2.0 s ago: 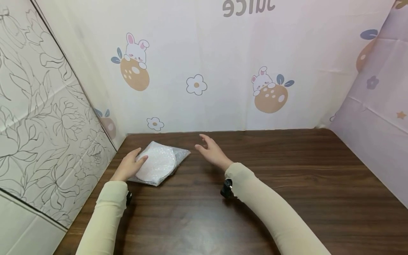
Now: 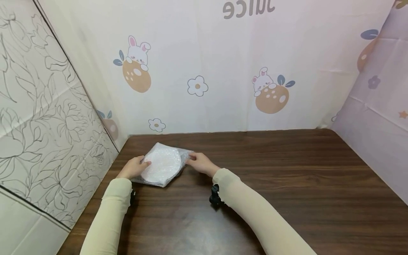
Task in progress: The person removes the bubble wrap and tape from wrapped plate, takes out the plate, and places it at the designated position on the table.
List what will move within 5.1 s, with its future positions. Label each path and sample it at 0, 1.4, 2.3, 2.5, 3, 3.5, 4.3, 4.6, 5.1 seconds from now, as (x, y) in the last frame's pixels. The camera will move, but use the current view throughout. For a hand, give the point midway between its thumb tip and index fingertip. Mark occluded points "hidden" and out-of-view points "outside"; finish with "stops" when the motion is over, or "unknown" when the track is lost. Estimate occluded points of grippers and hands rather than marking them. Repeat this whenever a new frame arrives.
white patterned plate: (161, 164) (182, 167) (198, 169) (202, 170) (210, 171) (215, 172) stops
bubble wrap sheet: (162, 164) (182, 167) (198, 169) (202, 170) (210, 171) (214, 172) stops
left hand: (152, 159) (173, 162) (188, 162) (192, 163) (201, 163) unknown
right hand: (192, 158) (213, 161) (230, 164) (235, 165) (244, 168) (250, 171) (254, 171) (256, 170) (253, 168)

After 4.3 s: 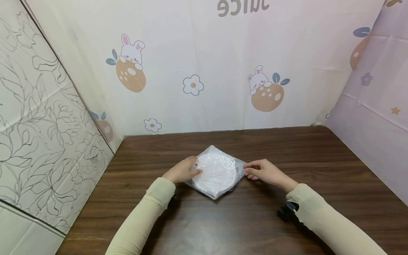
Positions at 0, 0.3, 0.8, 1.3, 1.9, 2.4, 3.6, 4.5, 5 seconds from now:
left hand: (206, 164) (207, 164) (213, 171) (214, 172) unknown
right hand: (251, 170) (253, 169) (250, 167) (241, 172) (236, 183) (235, 190) stops

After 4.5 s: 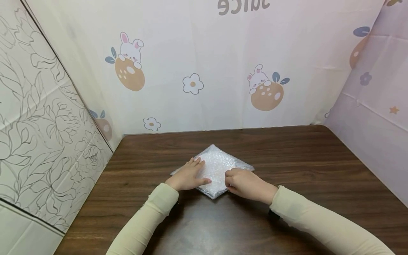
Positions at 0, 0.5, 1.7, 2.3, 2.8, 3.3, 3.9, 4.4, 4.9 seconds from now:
right hand: (235, 189) (236, 189) (241, 190) (241, 190) (239, 185) (239, 184) (239, 181) (239, 179) (239, 177)

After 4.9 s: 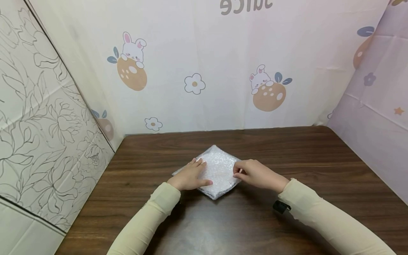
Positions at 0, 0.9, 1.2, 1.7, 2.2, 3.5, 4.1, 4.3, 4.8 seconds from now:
right hand: (241, 178) (239, 174) (238, 172) (236, 168) (239, 164) (239, 166) (241, 169) unknown

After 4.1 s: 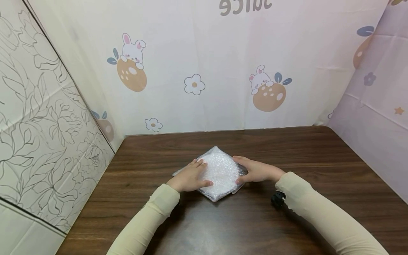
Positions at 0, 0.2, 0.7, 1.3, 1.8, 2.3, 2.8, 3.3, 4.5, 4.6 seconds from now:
bubble wrap sheet: (215, 174) (216, 173) (216, 173) (216, 174) (216, 174) (216, 172) (211, 168) (209, 165) stops
left hand: (216, 173) (216, 173) (220, 175) (221, 178) (220, 173) (217, 166) (207, 148) (199, 139) (186, 143) (186, 142)

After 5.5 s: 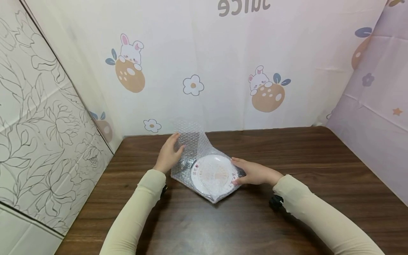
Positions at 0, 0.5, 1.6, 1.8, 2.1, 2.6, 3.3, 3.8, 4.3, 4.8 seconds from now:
left hand: (188, 140) (199, 150) (197, 154) (196, 151) (198, 151) (208, 168) (207, 174) stops

